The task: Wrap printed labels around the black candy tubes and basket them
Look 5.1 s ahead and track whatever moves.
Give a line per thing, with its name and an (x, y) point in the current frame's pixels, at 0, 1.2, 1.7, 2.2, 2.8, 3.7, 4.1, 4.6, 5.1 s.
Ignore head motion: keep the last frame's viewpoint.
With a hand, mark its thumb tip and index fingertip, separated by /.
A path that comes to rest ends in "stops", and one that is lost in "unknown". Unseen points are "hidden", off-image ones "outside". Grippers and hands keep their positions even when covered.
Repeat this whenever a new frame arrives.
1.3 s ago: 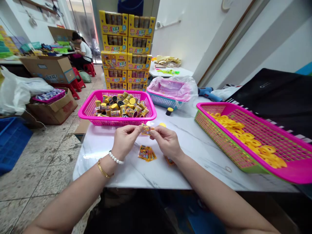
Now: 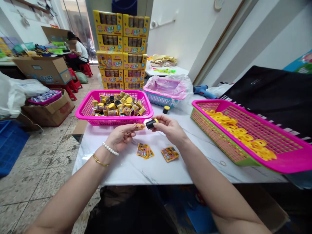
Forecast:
black candy tube with yellow cap: (152, 124) (144, 132) (141, 133) (140, 135) hidden hidden hidden hidden hidden
yellow printed label: (140, 126) (138, 132) (140, 132) (139, 135) hidden hidden hidden hidden hidden
yellow printed label: hidden hidden hidden hidden hidden (141, 132) (147, 127) (145, 130) (141, 130)
left hand: (137, 126)/(140, 126) (146, 133)/(143, 130) (146, 135)/(144, 129) (143, 125)/(139, 131) (143, 147)/(142, 146) (141, 130)/(140, 130) (138, 125)/(138, 129) (144, 128)/(144, 129) (139, 128)/(139, 128)
right hand: (152, 124)/(150, 120) (145, 136)/(144, 126) (143, 136)/(145, 131) (145, 138)/(141, 127) (151, 92)/(151, 92) (142, 130)/(147, 138) (148, 121)/(147, 132) (147, 124)/(147, 134) (141, 128)/(147, 137)

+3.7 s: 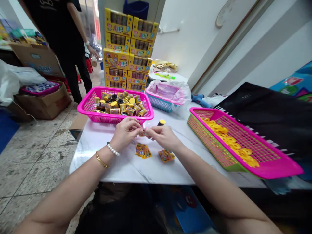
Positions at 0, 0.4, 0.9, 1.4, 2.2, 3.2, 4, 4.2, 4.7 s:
black candy tube with yellow cap: (161, 124) (161, 124) (161, 124) (161, 124) (161, 124) (153, 124) (151, 126) (151, 127) (142, 130)
yellow printed label: (143, 132) (149, 127) (147, 130) (142, 130) (144, 132) (139, 126) (143, 126) (146, 126) (141, 130)
left hand: (143, 130)/(142, 130) (141, 124)/(140, 129) (146, 128)/(146, 129) (141, 128)/(140, 127) (147, 129)/(142, 132) (135, 123)/(137, 124) (142, 120)/(139, 127) (145, 124)/(141, 123) (149, 134)/(146, 128)
right hand: (145, 130)/(148, 138) (151, 122)/(148, 132) (150, 124)/(148, 134) (143, 128)/(148, 137) (153, 123)/(152, 130) (156, 124)/(153, 120) (148, 129)/(151, 124) (150, 132)/(152, 124) (145, 135)/(146, 130)

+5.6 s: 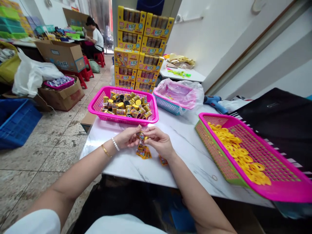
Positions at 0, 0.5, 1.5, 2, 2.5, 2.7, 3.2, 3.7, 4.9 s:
black candy tube with yellow cap: (142, 137) (143, 137) (135, 119) hidden hidden hidden hidden hidden hidden
yellow printed label: (142, 137) (143, 137) (135, 119) hidden hidden hidden hidden hidden hidden
fanned stack of yellow labels: (143, 152) (143, 152) (142, 150) (141, 152) (142, 149) (142, 152) (144, 152) (145, 148) (150, 162)
left hand: (144, 127)/(145, 136) (147, 128)/(143, 137) (138, 124)/(136, 117) (140, 143)/(140, 136) (140, 150)/(141, 145) (138, 151)/(139, 149) (139, 152)/(140, 153) (143, 149)/(138, 148) (148, 164)/(146, 156)
right hand: (145, 142)/(145, 135) (146, 139)/(146, 135) (142, 152)/(145, 146) (142, 151)/(145, 148) (141, 150)/(146, 147) (142, 152)/(144, 149) (145, 151)/(144, 150) (143, 151)/(146, 143) (156, 162)/(151, 160)

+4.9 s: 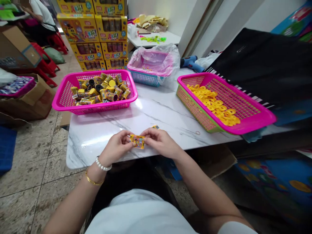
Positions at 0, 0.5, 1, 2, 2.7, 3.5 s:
fanned stack of yellow labels: (137, 141) (157, 134) (178, 136) (226, 149) (265, 122) (257, 119)
neat stack of yellow labels: (155, 128) (155, 128) (164, 131) (229, 148) (269, 122) (260, 119)
left hand: (136, 144)/(134, 137) (150, 132)/(148, 127) (166, 134)/(157, 131) (226, 138)/(210, 130) (201, 119)/(201, 111) (209, 127)/(208, 117)
right hand: (144, 139)/(140, 138) (157, 133)/(157, 134) (180, 133)/(176, 135) (235, 147)/(223, 149) (270, 118)/(266, 121) (260, 119)/(261, 120)

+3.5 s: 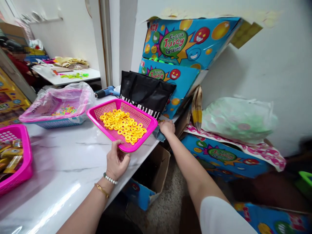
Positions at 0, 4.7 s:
right hand: (162, 122)/(163, 122) (147, 173)/(146, 175)

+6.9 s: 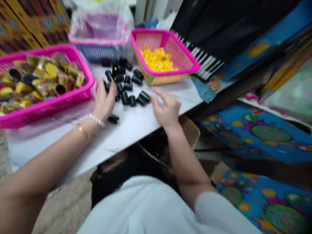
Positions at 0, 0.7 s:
left hand: (114, 86)/(109, 81) (140, 97)/(142, 91)
right hand: (151, 98)/(148, 92) (174, 126)/(170, 124)

